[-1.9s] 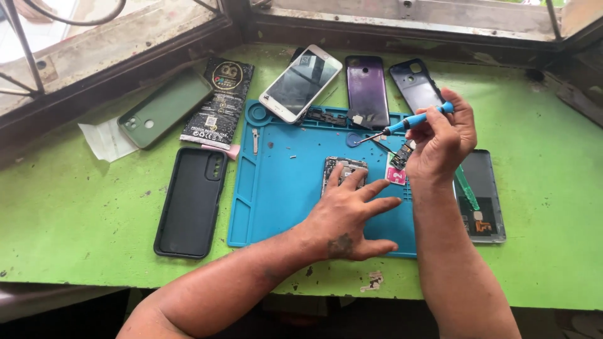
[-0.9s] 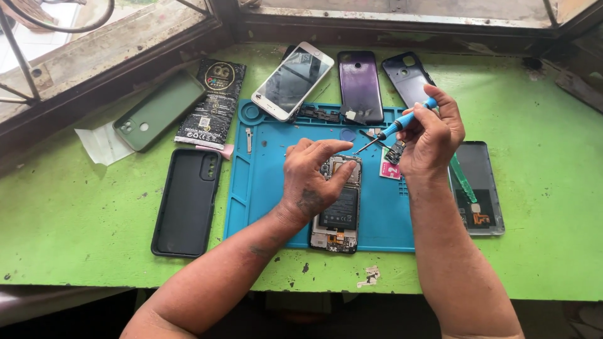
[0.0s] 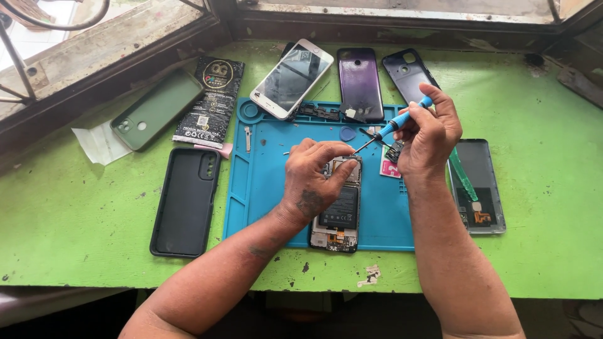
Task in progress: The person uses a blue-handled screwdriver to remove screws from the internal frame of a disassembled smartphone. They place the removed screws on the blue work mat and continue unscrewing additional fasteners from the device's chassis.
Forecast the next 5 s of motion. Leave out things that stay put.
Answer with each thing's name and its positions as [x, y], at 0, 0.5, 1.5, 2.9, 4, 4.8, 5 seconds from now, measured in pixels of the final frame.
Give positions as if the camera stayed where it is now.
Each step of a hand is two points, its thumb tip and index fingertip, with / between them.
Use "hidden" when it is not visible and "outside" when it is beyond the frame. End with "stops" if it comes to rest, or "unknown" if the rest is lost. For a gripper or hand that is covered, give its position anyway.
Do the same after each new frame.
blue-handled screwdriver: [394, 125] [396, 125] [401, 127] [399, 132] [405, 131] stops
right hand: [413, 104]/[425, 87] [417, 103]/[430, 85] [425, 104]/[442, 85] [418, 113]/[438, 90] [430, 118]/[450, 87] [427, 115]/[446, 86] [433, 114]/[451, 85]

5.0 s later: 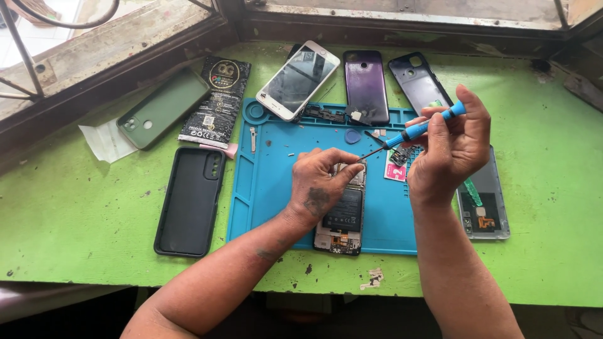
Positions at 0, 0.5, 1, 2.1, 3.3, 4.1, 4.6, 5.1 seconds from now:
blue-handled screwdriver: [413, 133] [415, 133] [415, 134] [409, 136] [407, 137] [398, 142] [416, 139] [416, 157]
left hand: [363, 167]/[357, 162] [364, 168]/[358, 163] [361, 165]/[355, 166] [360, 166]/[351, 169] [360, 167]/[350, 170] [360, 167]/[347, 169] [358, 175]/[349, 162] [356, 179]/[355, 172]
right hand: [439, 118]/[458, 90] [441, 119]/[462, 89] [440, 119]/[462, 90] [434, 121]/[453, 94] [431, 120]/[450, 95] [411, 125]/[436, 105] [432, 123]/[460, 98] [430, 144]/[455, 119]

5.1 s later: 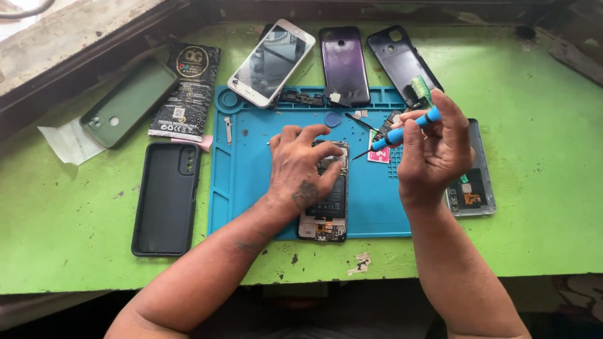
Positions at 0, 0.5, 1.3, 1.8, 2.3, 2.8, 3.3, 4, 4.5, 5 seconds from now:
blue-handled screwdriver: [396, 137] [390, 134] [385, 134] [382, 133] [378, 136] [371, 135] [370, 137] [367, 137] stops
right hand: [410, 121]/[434, 93] [404, 118]/[424, 90] [398, 118]/[414, 93] [392, 118]/[406, 93] [389, 122]/[401, 97] [381, 126]/[388, 97] [383, 126]/[386, 106] [377, 123]/[376, 101] [374, 131]/[373, 112] [376, 129]/[373, 110]

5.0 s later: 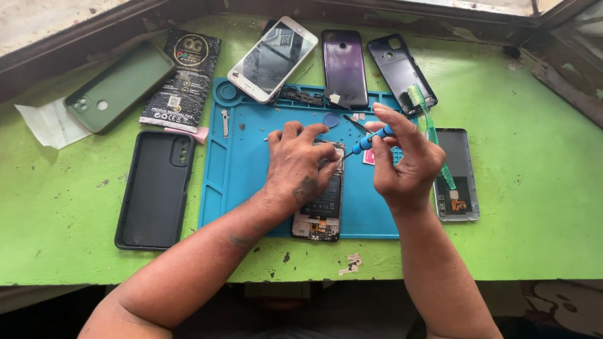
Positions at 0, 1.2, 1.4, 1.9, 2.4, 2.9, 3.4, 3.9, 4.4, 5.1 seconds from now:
blue-handled screwdriver: [367, 142] [367, 143] [367, 144] [364, 147] [365, 147] [366, 147] [365, 144] [396, 127] [384, 132] [378, 128]
left hand: [334, 165]/[331, 162] [335, 164]/[331, 162] [335, 163]/[331, 161] [334, 164]/[331, 161] [334, 163]/[332, 161] [336, 164]/[332, 161] [333, 162]/[332, 160] [299, 121]/[313, 112] [291, 115]/[307, 104] [257, 104]/[271, 82]
right hand: [378, 131]/[377, 112] [380, 134]/[378, 115] [377, 132]/[379, 118] [368, 134]/[372, 121] [371, 133]/[375, 118] [369, 132]/[373, 122] [372, 137]/[379, 110] [420, 116]/[454, 89] [404, 115]/[428, 87] [397, 115]/[418, 92]

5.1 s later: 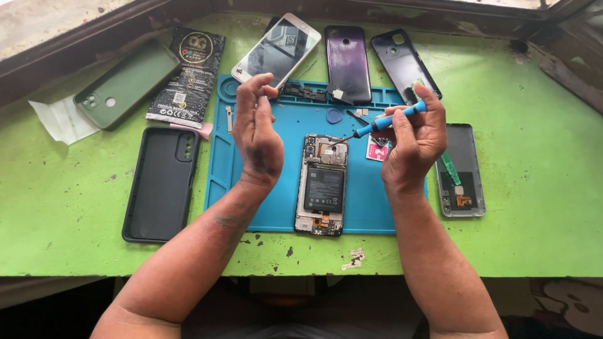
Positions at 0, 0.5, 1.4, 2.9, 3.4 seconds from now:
blue-handled screwdriver: [380, 124] [386, 117] [399, 115] [394, 138] [391, 145]
left hand: [259, 101]/[272, 79] [257, 96]/[268, 78] [296, 118]/[306, 106] [304, 124]/[311, 111] [312, 124]/[314, 114]
right hand: [399, 111]/[419, 88] [411, 108]/[432, 88] [425, 105]/[446, 84] [401, 107]/[410, 88] [392, 113]/[392, 92]

